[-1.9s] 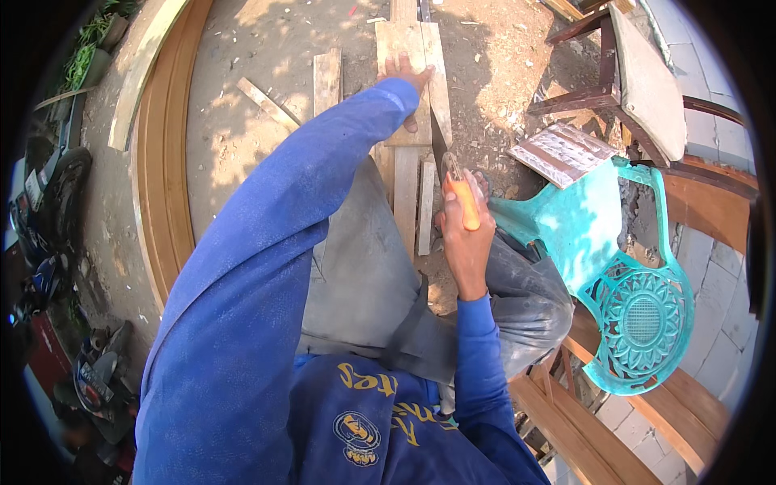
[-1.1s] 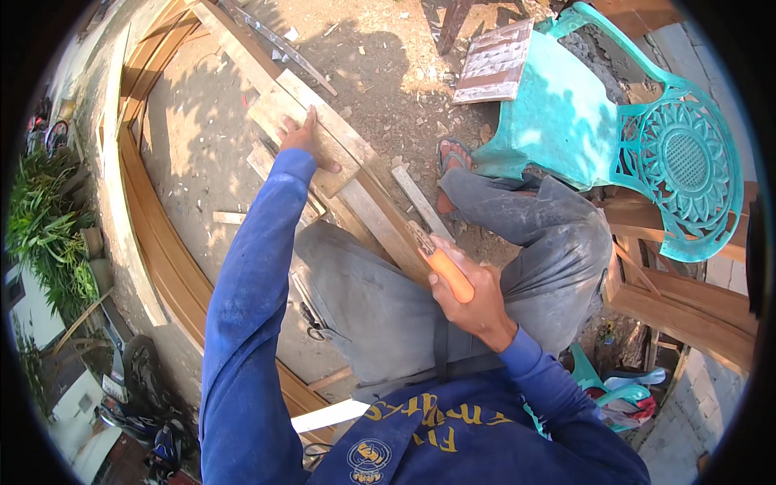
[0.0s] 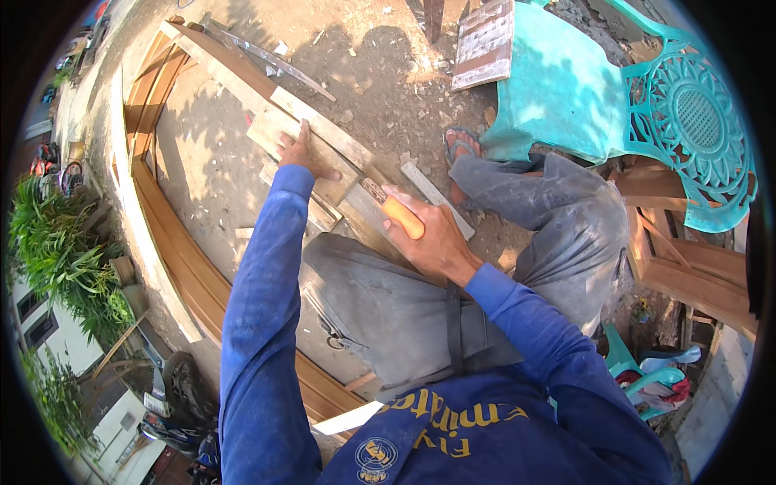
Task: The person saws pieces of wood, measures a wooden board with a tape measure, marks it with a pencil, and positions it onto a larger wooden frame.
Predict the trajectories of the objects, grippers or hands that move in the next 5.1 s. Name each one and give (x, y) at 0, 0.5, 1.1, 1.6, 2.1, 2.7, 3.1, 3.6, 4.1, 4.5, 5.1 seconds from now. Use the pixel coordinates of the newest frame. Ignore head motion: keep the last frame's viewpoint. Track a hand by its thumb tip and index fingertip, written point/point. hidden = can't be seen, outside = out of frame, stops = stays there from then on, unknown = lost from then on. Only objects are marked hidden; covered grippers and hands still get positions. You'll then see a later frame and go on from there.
hand saw with orange handle: (370, 188) (411, 226) (434, 34) (426, 51) (383, 78) (409, 51) (449, 46) (492, 55) (466, 43) (446, 35) (437, 24)
short wide wooden board: (301, 148) (299, 149) (298, 151) (296, 158) (283, 224) (296, 217) stops
narrow pale wood strip: (323, 126) (381, 138) (381, 138) (381, 138) (381, 138) (381, 138) (380, 143) (365, 92) (411, 180) (417, 178) (293, 175)
narrow pale wood strip: (438, 200) (438, 200) (438, 200) (438, 200) (438, 200) (438, 200) (438, 200) (438, 200) (438, 200) (457, 220) (354, 206)
right hand: (393, 224)/(393, 191) (437, 277)/(438, 236) (483, 73)/(464, 60) (475, 65)/(462, 50) (443, 85)/(432, 69) (478, 65)/(463, 50) (531, 51)/(511, 56) (560, 54)/(520, 52) (551, 51)/(512, 62) (527, 48)/(497, 50) (504, 31)/(478, 27)

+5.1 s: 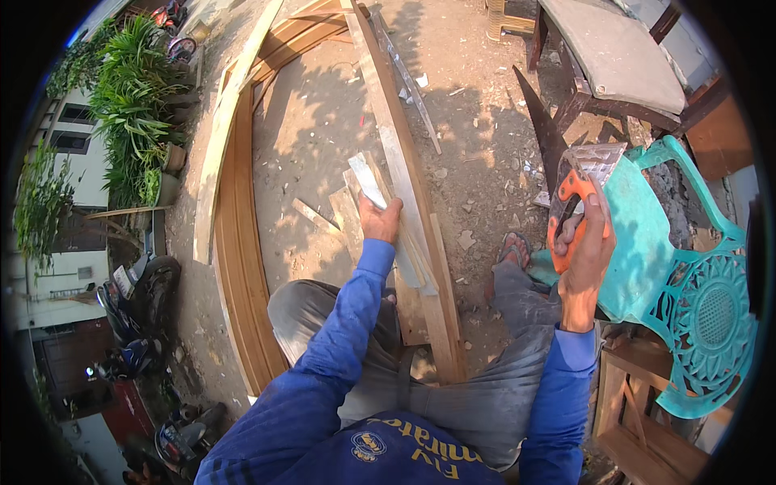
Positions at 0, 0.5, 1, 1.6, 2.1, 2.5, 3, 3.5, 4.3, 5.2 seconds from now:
hand saw with orange handle: (557, 160) (524, 169) (501, 194) (507, 258) (491, 270) (477, 265) (456, 243) (484, 187) (476, 198) (463, 259)
narrow pale wood strip: (373, 192) (332, 243) stops
narrow pale wood strip: (410, 249) (332, 238) stops
left hand: (400, 201)/(380, 184) (324, 191)/(276, 186) (400, 167)/(383, 151) (410, 100)/(399, 95) (394, 127)/(383, 111) (426, 156)/(417, 135) (393, 153)/(379, 149) (384, 171)/(376, 177) (395, 365)/(373, 346) (340, 393)/(335, 379)
right hand: (596, 193)/(582, 176) (565, 191)/(553, 176) (543, 199)/(529, 201) (500, 229)/(492, 233) (480, 251)/(479, 251) (470, 260)/(472, 257) (465, 250)/(476, 269) (508, 195)/(496, 209) (503, 231)/(507, 243) (457, 306)/(494, 256)

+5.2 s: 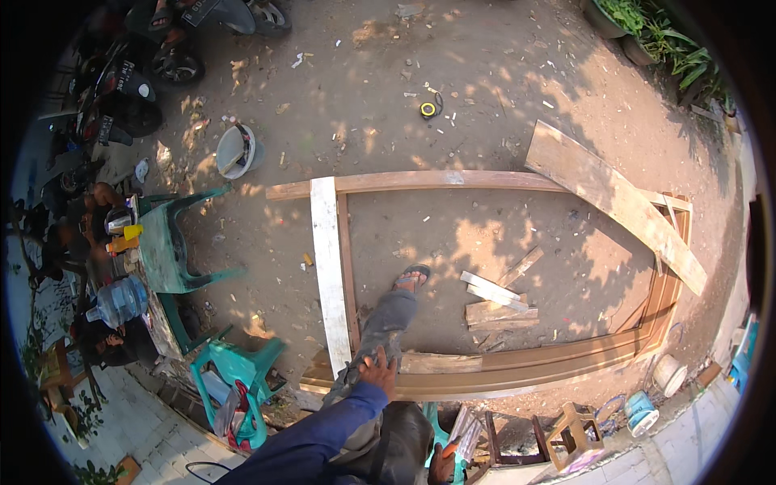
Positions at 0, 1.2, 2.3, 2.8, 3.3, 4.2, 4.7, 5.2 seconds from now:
hand saw with orange handle: (452, 445) (448, 420) (455, 403) (460, 364) (457, 405) (453, 418) (412, 421) (406, 455)
left hand: (389, 383)/(392, 360) (380, 384)/(384, 356) (378, 385)/(380, 360) (384, 382)/(383, 357) (383, 370)/(383, 349) (325, 359)/(323, 339) (300, 381)/(292, 373) (328, 382)/(324, 373)
right hand: (436, 447)/(449, 451) (423, 434)/(429, 437) (429, 417)/(437, 414) (438, 385)/(446, 385) (438, 423)/(444, 427) (434, 421)/(432, 426) (380, 438)/(387, 440) (357, 484)/(368, 484)

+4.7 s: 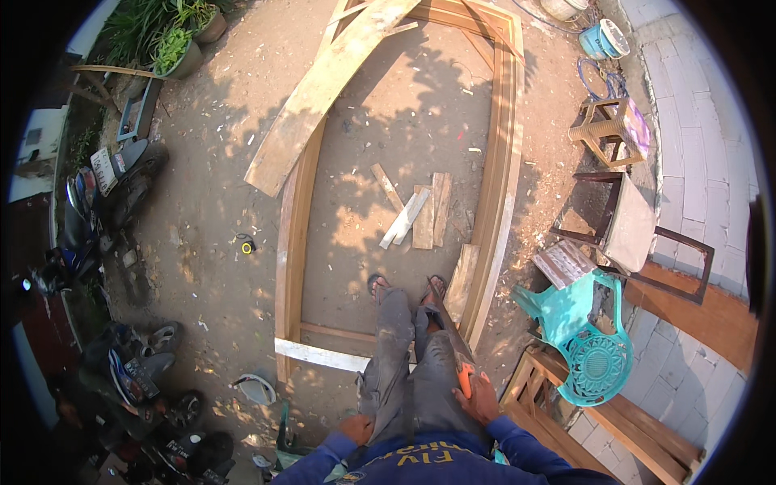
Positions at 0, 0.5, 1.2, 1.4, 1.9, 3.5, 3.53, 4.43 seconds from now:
hand saw with orange handle: (460, 354) (479, 382) (510, 345) (505, 344) (425, 240) (389, 131) (372, 129) (159, 289)
left hand: (375, 425)/(372, 426) (374, 410)/(370, 409) (387, 413)/(383, 412) (406, 406)/(403, 406) (397, 336)/(393, 329) (347, 371)/(343, 365) (341, 371)/(335, 366) (233, 372)/(244, 362)
right hand: (457, 388)/(469, 381) (477, 431)/(482, 423) (504, 417)/(503, 402) (510, 373)/(507, 367) (425, 281)/(435, 272) (399, 238)/(411, 219) (384, 239)/(396, 220) (146, 276)/(146, 269)

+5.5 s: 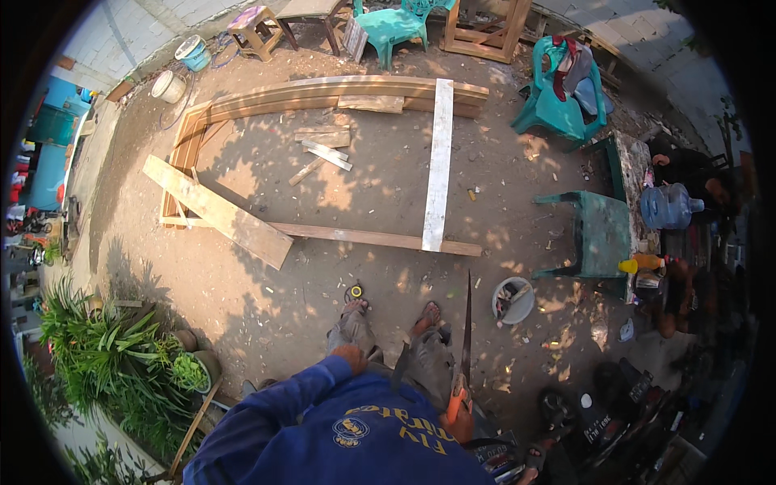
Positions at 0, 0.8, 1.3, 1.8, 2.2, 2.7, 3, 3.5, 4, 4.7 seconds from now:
hand saw with orange handle: (466, 354) (502, 279) (481, 272) (493, 261) stops
long wide wooden plank: (216, 211) (216, 211) (216, 211) (216, 211) (216, 211) (216, 211) (234, 217) (291, 229) (339, 236) (345, 233)
left hand: (364, 359)/(356, 359) (400, 296)/(397, 286) (416, 224)/(406, 215) (415, 222)/(407, 214) (294, 255)/(286, 259) (260, 255)/(265, 257) (275, 254)/(278, 254) (355, 255)/(355, 252) (426, 261)/(420, 256) (339, 251)/(340, 252)
right hand: (441, 414)/(456, 395) (490, 308)/(494, 304) (478, 298)/(476, 301) (506, 261)/(510, 258) (427, 227)/(444, 215) (429, 226)/(444, 214) (431, 226)/(445, 214) (427, 224)/(444, 212) (435, 248)/(431, 246) (436, 258)/(439, 257)

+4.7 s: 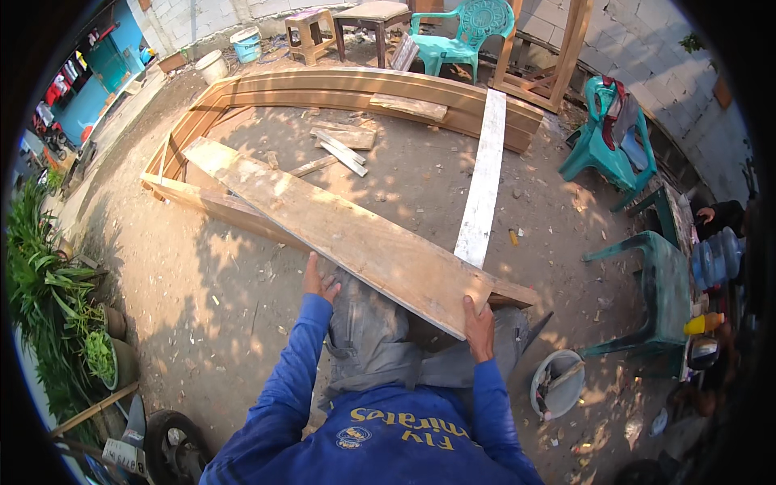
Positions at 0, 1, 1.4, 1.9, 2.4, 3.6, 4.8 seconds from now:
long wide wooden plank: (333, 227) (354, 221) (374, 230) (390, 234) (389, 220) (381, 225) (381, 225)
left hand: (316, 252)/(320, 266) (354, 232)/(357, 239) (388, 250)/(389, 257) (386, 248)/(384, 261) (384, 239)/(382, 247) (389, 302)/(373, 278) (296, 325)/(281, 319)
right hand: (468, 297)/(470, 302) (527, 274)/(530, 287) (548, 259)/(553, 271) (577, 292)/(569, 295) (501, 385)/(498, 385) (542, 389)/(540, 390) (520, 356)/(508, 363)

